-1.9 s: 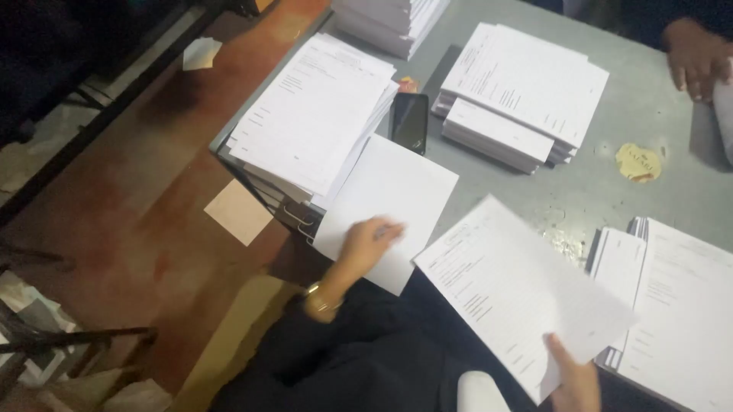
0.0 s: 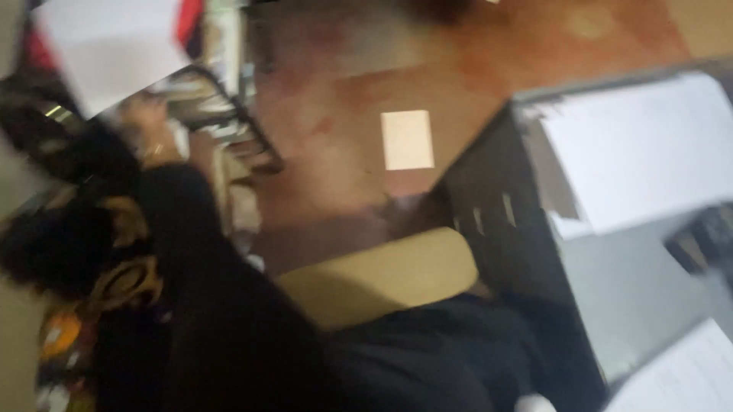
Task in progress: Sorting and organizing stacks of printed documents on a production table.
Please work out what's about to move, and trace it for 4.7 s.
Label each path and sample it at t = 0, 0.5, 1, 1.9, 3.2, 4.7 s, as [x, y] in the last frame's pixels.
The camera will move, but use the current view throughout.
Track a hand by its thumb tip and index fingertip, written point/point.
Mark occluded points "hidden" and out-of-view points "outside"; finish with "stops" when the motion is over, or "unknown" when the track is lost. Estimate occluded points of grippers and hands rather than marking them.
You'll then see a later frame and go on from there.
thick bundle of printed forms: hidden [669, 394] outside [679, 411] [676, 409] outside
left hand: [104, 127]/[105, 128] [484, 240]/[497, 273] [559, 336]/[557, 336] [638, 328]/[638, 310] [612, 326]/[607, 305] [708, 290]/[707, 268]

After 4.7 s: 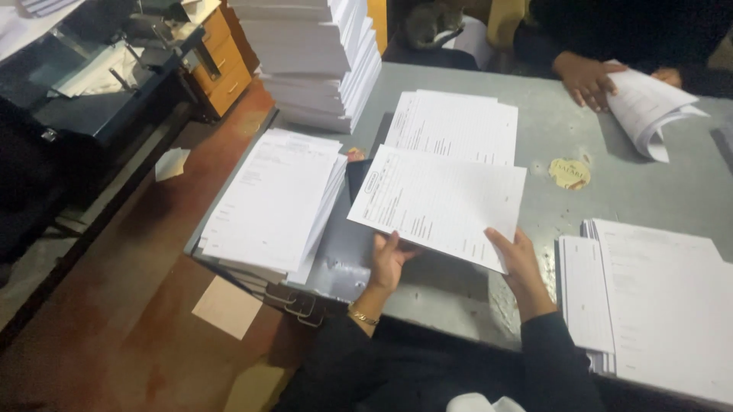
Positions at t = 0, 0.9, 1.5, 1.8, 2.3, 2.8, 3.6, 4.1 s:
thick bundle of printed forms: [441, 206] [440, 200] [435, 195] [436, 195] [437, 201] [422, 311] [460, 306] [467, 286]
left hand: [390, 229]/[389, 212] [418, 221]/[411, 223] [418, 214]/[412, 225] [417, 208]/[411, 218] [415, 213]/[409, 217] [390, 320]/[396, 307] [404, 314]/[385, 294] [406, 290]/[384, 253]
right hand: [482, 228]/[491, 220] [505, 215]/[528, 199] [450, 177]/[449, 144] [452, 175]/[449, 139] [451, 177]/[450, 140] [521, 374]/[488, 387] [515, 333]/[521, 330] [511, 313]/[533, 276]

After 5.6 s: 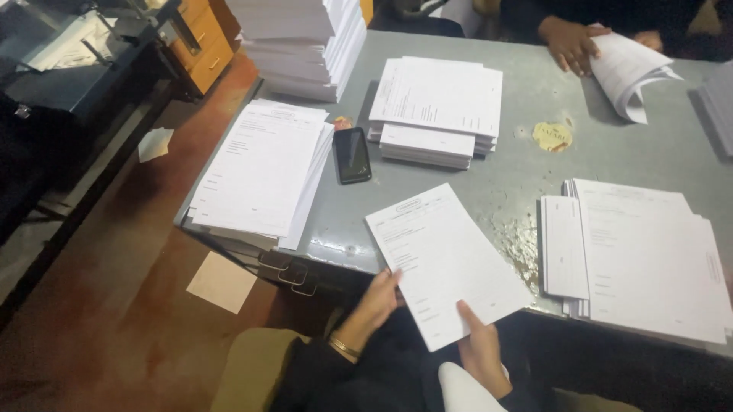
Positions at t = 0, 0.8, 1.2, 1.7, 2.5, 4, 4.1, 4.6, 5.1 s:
thick bundle of printed forms: [447, 263] [422, 276] [429, 282] [436, 284] [429, 294] [458, 205] [456, 223] [459, 237] [460, 234]
left hand: [397, 266]/[408, 265] [380, 266]/[387, 260] [389, 272]/[387, 269] [396, 272]/[395, 270] [390, 284]/[383, 268] [397, 229]/[385, 228] [390, 231]/[377, 221] [389, 234]/[375, 216] [385, 229]/[377, 221]
right hand: [462, 303]/[467, 291] [464, 310]/[466, 306] [456, 305]/[476, 310] [466, 295]/[480, 308] [473, 306]/[470, 306] [506, 261]/[522, 240] [500, 261]/[520, 241] [496, 260]/[523, 240] [499, 255]/[519, 243]

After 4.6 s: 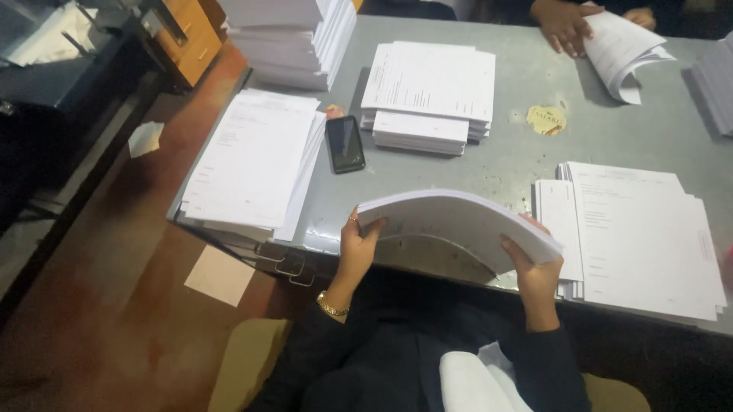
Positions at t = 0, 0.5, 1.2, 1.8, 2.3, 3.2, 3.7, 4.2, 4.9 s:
thick bundle of printed forms: [458, 223] [460, 220] [458, 229] [457, 233] [444, 270] [439, 87] [432, 79] stops
left hand: [387, 223]/[373, 206] [384, 218]/[375, 211] [386, 234]/[373, 216] [389, 225]/[382, 209] [380, 249]/[379, 240] [371, 215]/[376, 216] stops
right hand: [496, 245]/[523, 224] [499, 240]/[519, 227] [493, 252]/[509, 238] [498, 255]/[517, 226] [506, 292]/[500, 278] [432, 133]/[447, 117] [426, 114]/[438, 122] [421, 108]/[429, 120] [431, 121]/[436, 120]

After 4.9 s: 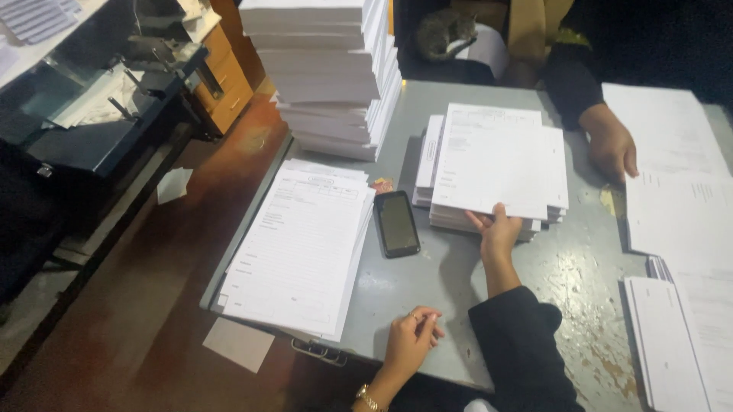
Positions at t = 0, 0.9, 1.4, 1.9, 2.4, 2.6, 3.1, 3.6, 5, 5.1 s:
bundle of printed forms: [710, 338] [710, 338] [710, 338] outside [633, 351] [512, 351] [509, 341] stops
set of printed forms: hidden hidden hidden hidden outside outside outside outside [593, 406] [590, 404]
left hand: [434, 318]/[441, 320] [437, 321]/[443, 322] [434, 324]/[440, 322] [435, 323]/[440, 322] [504, 346]/[525, 348] [506, 360]/[488, 329] [501, 352]/[477, 313] [478, 331]/[495, 331] [485, 352]/[467, 310] [483, 350]/[481, 319]
right hand: [498, 205]/[501, 201] [512, 223]/[492, 227] [668, 371]/[685, 366] [724, 399]/outside outside/[618, 392] outside/[586, 407] outside/[711, 399] outside outside outside

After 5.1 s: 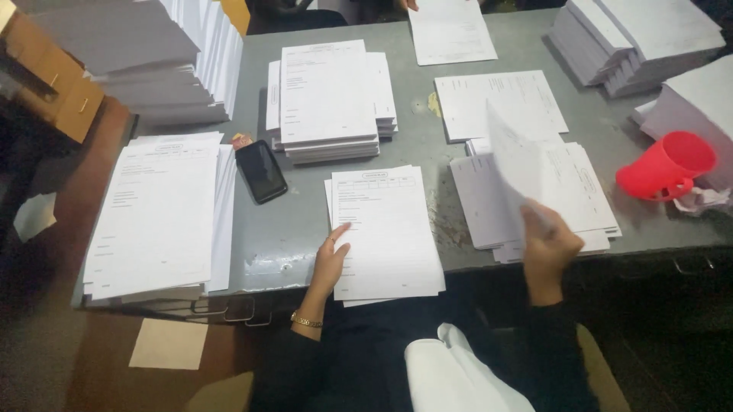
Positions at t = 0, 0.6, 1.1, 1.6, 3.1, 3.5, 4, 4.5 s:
bundle of printed forms: [385, 237] [385, 235] [387, 234] [386, 242] [391, 240] [397, 246] [382, 260] [418, 284]
set of printed forms: [521, 172] [404, 240] [406, 238] hidden hidden hidden hidden hidden
set of printed forms: [567, 192] [567, 192] [544, 179] [429, 207] hidden hidden hidden hidden
left hand: [348, 244]/[344, 221] [354, 244]/[348, 222] [355, 241]/[354, 220] [344, 232]/[362, 231] [355, 244]/[348, 228] [363, 253]/[349, 237] [357, 297]/[323, 285] [278, 308]/[329, 294]
right hand: [520, 208]/[522, 206] [468, 245]/[465, 227] [514, 232]/[503, 208] [457, 251]/[446, 240] [370, 312]/[360, 295] [466, 301]/[459, 293] [427, 289]/[431, 271] [469, 275]/[465, 270]

